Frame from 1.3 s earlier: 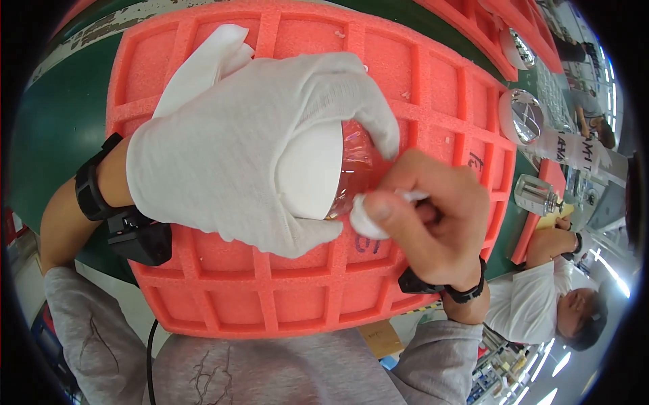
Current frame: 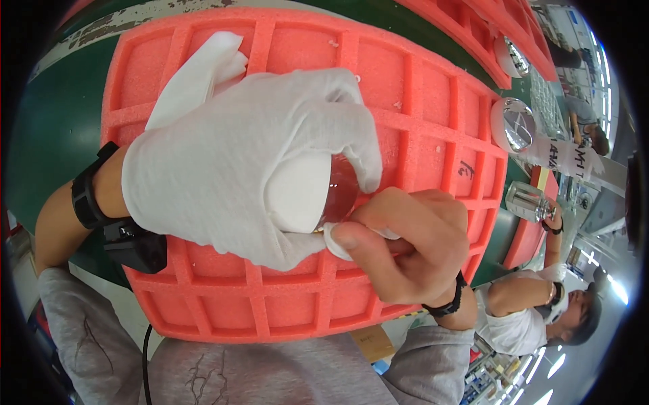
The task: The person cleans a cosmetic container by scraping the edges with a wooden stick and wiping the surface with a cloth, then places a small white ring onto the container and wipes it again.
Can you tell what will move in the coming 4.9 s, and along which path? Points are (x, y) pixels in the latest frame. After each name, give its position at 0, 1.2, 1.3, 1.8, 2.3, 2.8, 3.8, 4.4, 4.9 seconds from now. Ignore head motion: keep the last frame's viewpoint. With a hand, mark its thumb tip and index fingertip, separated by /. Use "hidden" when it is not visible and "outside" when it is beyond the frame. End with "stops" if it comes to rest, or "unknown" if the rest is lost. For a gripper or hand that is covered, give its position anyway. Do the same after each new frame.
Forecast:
round white and clear cosmetic container: (314, 192) (315, 192) (315, 192) (318, 192) (315, 191) (311, 191) (324, 189) (323, 183) (327, 185)
small wadded white wiping cloth: (341, 241) (344, 237) (342, 239) (348, 231) (338, 242) (356, 214) (333, 248) (345, 237) (345, 238)
left hand: (294, 217)/(328, 184) (302, 229)/(335, 182) (305, 227)/(335, 179) (301, 226)/(332, 175) (304, 225)/(331, 174) (290, 232)/(333, 174) (278, 212)/(339, 162) (315, 208)/(331, 127) (340, 223)/(348, 127)
right hand: (346, 228)/(357, 232) (352, 220)/(369, 226) (349, 229)/(365, 235) (348, 231)/(361, 233) (350, 224)/(367, 231) (365, 190)/(382, 203) (351, 234)/(364, 245) (356, 221)/(360, 235) (359, 218)/(361, 232)

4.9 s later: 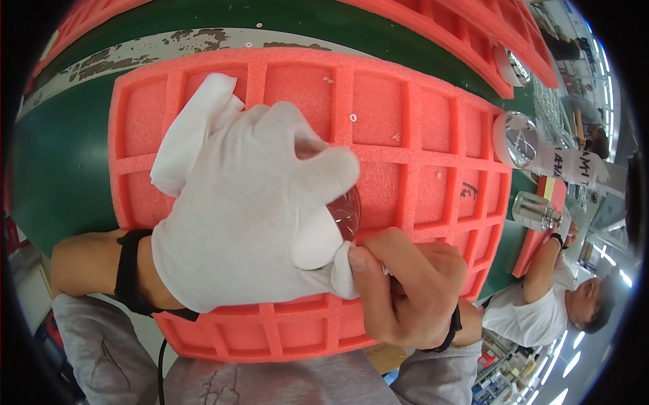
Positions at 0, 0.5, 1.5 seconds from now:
small wadded white wiping cloth: (345, 271) (333, 279) (336, 283)
left hand: (341, 255)/(342, 169) (334, 252)/(338, 168) (353, 247)/(349, 175)

